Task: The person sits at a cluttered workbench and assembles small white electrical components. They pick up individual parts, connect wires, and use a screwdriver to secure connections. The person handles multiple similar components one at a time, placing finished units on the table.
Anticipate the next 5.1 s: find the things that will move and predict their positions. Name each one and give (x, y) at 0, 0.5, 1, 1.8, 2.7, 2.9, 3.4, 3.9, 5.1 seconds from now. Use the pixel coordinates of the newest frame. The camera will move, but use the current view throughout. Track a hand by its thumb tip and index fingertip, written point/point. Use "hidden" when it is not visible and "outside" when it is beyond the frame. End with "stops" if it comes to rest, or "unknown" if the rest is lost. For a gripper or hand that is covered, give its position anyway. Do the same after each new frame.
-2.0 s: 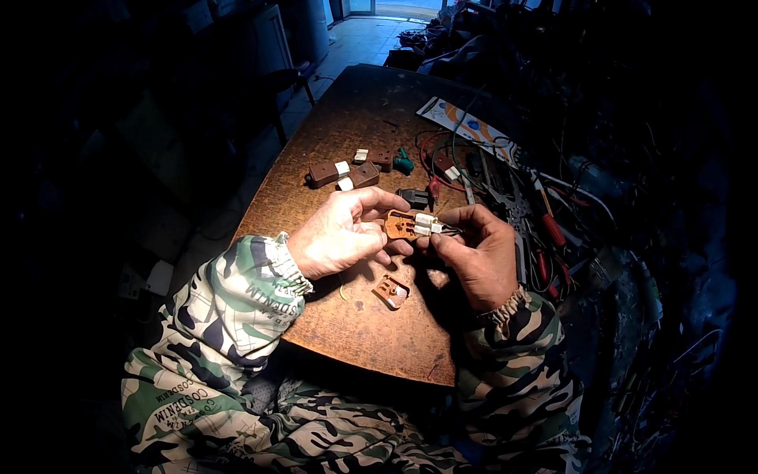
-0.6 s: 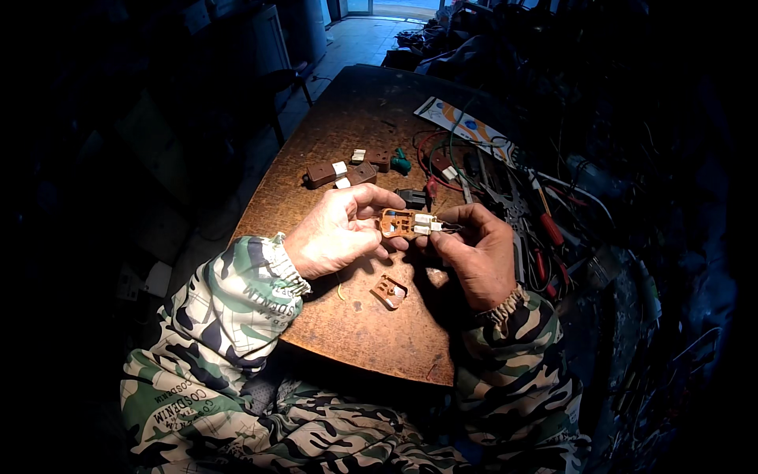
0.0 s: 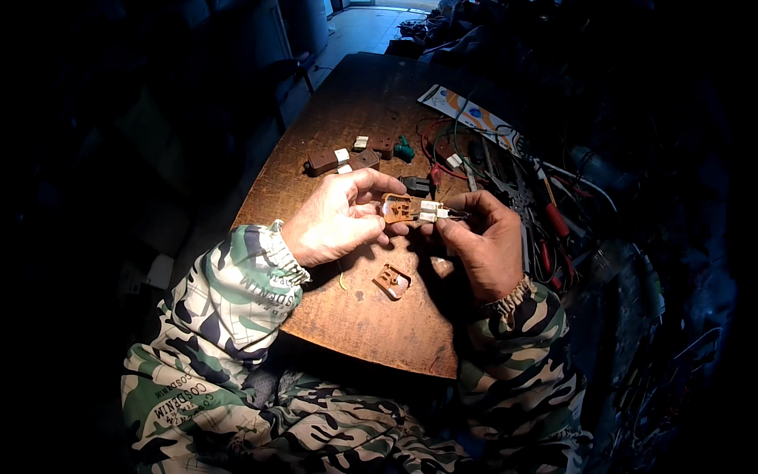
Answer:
brown plastic casing half: (399, 209) (397, 223) (400, 232) (405, 220) stops
left hand: (384, 218)/(402, 192) (376, 225)/(397, 209) (382, 230)/(394, 205) (399, 231)/(408, 209) (402, 231)/(414, 208) (405, 229)/(415, 208) (403, 220)/(411, 204) (400, 220)/(412, 202) (405, 237)/(417, 202)
right hand: (443, 221)/(445, 207) (444, 221)/(445, 209) (443, 220)/(445, 210) (439, 227)/(440, 214) (430, 233)/(432, 211) (431, 235)/(429, 210) (435, 233)/(430, 208) (433, 234)/(431, 211) (435, 236)/(436, 217)

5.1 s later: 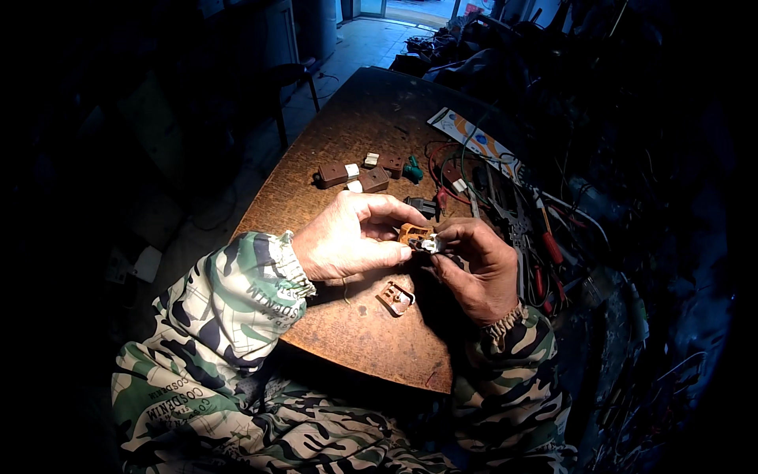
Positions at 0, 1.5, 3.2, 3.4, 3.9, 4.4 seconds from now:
brown plastic casing half: (413, 236) (393, 256) stops
white connector with black wires: (431, 243) (480, 209) (606, 203) (611, 208) (625, 217) (621, 208)
gray-handled wire strippers: (520, 231) (520, 231) (520, 231) (520, 231) (520, 231) (527, 267)
left hand: (412, 255)/(424, 223) (388, 227)/(393, 211) (375, 165)/(371, 154) (434, 175)/(436, 157) (446, 194)/(451, 171) (507, 247)/(527, 244)
right hand: (438, 256)/(441, 239) (479, 224)/(483, 201) (605, 215)/(611, 208) (605, 211)/(610, 206) (618, 217)/(621, 213) (617, 214)/(621, 209)

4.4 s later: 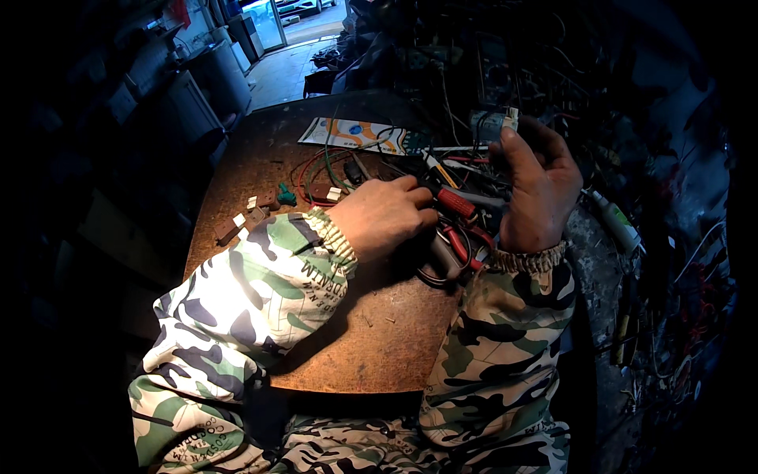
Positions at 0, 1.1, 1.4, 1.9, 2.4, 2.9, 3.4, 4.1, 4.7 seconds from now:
white connector with black wires: (510, 120) (493, 128) (488, 136) (483, 134) (476, 135) (459, 138) (396, 217) (385, 246) (386, 247)
white square cap: (239, 280) (239, 280) (239, 280) (239, 280) (239, 280) (239, 280) (239, 276) (249, 265) (256, 262)
gray-handled wire strippers: (436, 235) (440, 192) (440, 192) (440, 192) (440, 192) hidden hidden hidden hidden
left hand: (406, 223)/(430, 210) (199, 200)/(198, 194) (207, 207)/(207, 203) (212, 211)/(212, 207) (219, 216)/(220, 211) (213, 215)/(214, 211) (252, 284)/(245, 261) (264, 274)/(262, 255) (267, 272)/(264, 253)
right hand: (504, 129)/(515, 120) (487, 136)/(499, 123) (477, 144)/(490, 133) (473, 145)/(484, 134) (467, 146)/(479, 133) (453, 152)/(460, 137) (392, 231)/(389, 210) (389, 259)/(394, 235) (353, 283)/(375, 263)

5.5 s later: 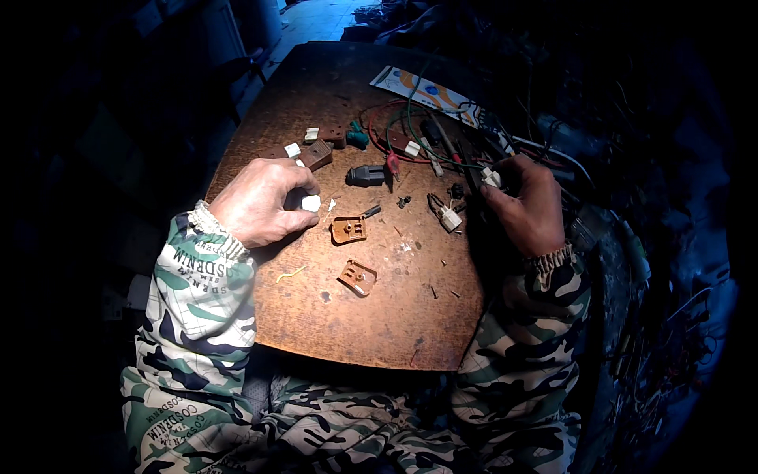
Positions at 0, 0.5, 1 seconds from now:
white connector block: (490, 178) (478, 183) (468, 187)
right hand: (487, 187)/(495, 170) (480, 193)/(485, 173) (471, 197)/(476, 177)

